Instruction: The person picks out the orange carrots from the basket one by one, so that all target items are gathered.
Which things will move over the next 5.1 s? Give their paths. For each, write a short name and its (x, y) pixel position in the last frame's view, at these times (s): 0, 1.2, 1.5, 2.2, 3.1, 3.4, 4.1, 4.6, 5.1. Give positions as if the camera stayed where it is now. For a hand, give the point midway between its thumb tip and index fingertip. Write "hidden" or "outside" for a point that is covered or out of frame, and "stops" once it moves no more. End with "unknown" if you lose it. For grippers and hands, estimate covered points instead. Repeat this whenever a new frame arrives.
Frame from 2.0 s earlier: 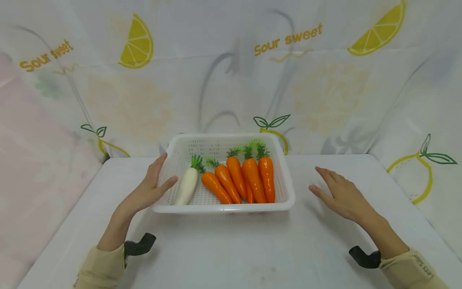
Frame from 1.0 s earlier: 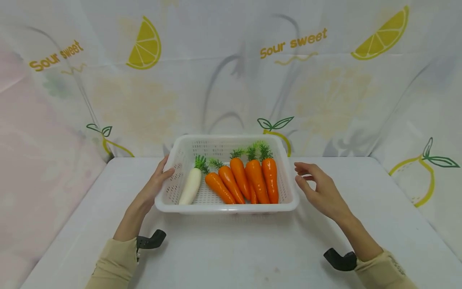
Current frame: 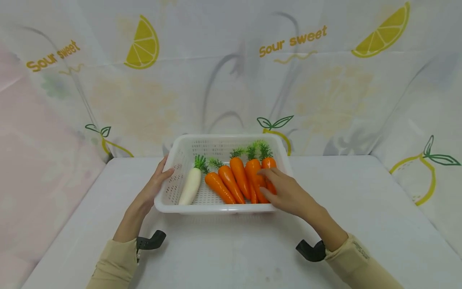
orange carrot with green top: (256, 178) (252, 175) (253, 172) (283, 158) (305, 164) (307, 171) (309, 179) (305, 179) (305, 179)
left hand: (166, 161) (166, 162) (166, 162) (166, 164) (168, 173) (167, 173) unknown
right hand: (255, 183) (248, 171) (250, 167) (281, 150) (302, 156) (304, 163) (306, 172) (307, 168) (304, 158)

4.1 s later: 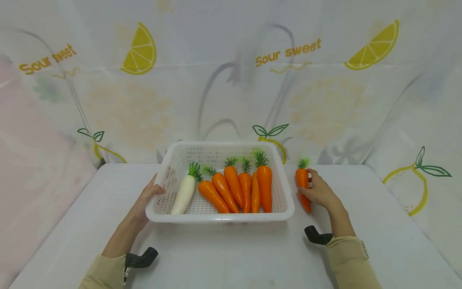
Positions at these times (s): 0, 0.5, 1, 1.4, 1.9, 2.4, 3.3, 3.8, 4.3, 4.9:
right hand: (300, 180) (302, 176) (299, 166) (294, 161) (280, 162) (259, 174) (256, 175) (252, 175) (245, 180) (245, 180)

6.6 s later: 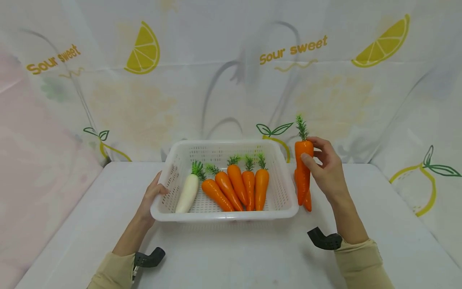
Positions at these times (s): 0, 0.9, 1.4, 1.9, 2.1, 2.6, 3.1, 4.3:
orange carrot with green top: (304, 167) (317, 175) (318, 183) (315, 186) stops
right hand: (301, 147) (311, 155) (314, 164) (313, 169) (313, 169) (311, 163) (299, 156) (255, 179)

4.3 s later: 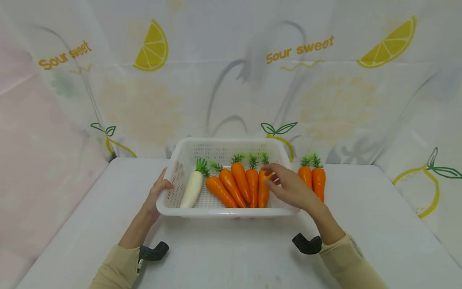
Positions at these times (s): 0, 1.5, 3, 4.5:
orange carrot with green top: (263, 187) (264, 189) (263, 181) (296, 172)
right hand: (259, 177) (258, 175) (256, 171) (292, 159)

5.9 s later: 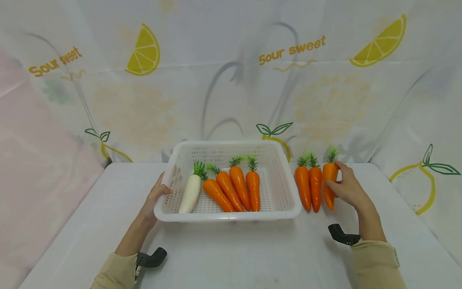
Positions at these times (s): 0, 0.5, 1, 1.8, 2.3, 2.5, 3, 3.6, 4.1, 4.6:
right hand: (328, 171) (327, 178) (328, 177) (323, 162) (299, 160) (289, 163) (266, 172) (256, 176) (250, 178) (248, 180)

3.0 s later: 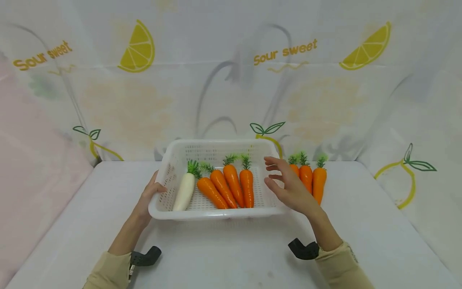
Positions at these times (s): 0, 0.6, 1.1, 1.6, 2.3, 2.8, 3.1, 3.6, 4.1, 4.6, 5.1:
orange carrot with green top: (247, 186) (247, 186) (247, 186) (247, 186) (246, 185) (245, 186) (246, 186) (247, 183) (249, 175) (256, 169) (277, 164)
right hand: (261, 170) (251, 174) (244, 176) (242, 178) (244, 177) (241, 177) (241, 178) (242, 177) (246, 166) (253, 161) (277, 156)

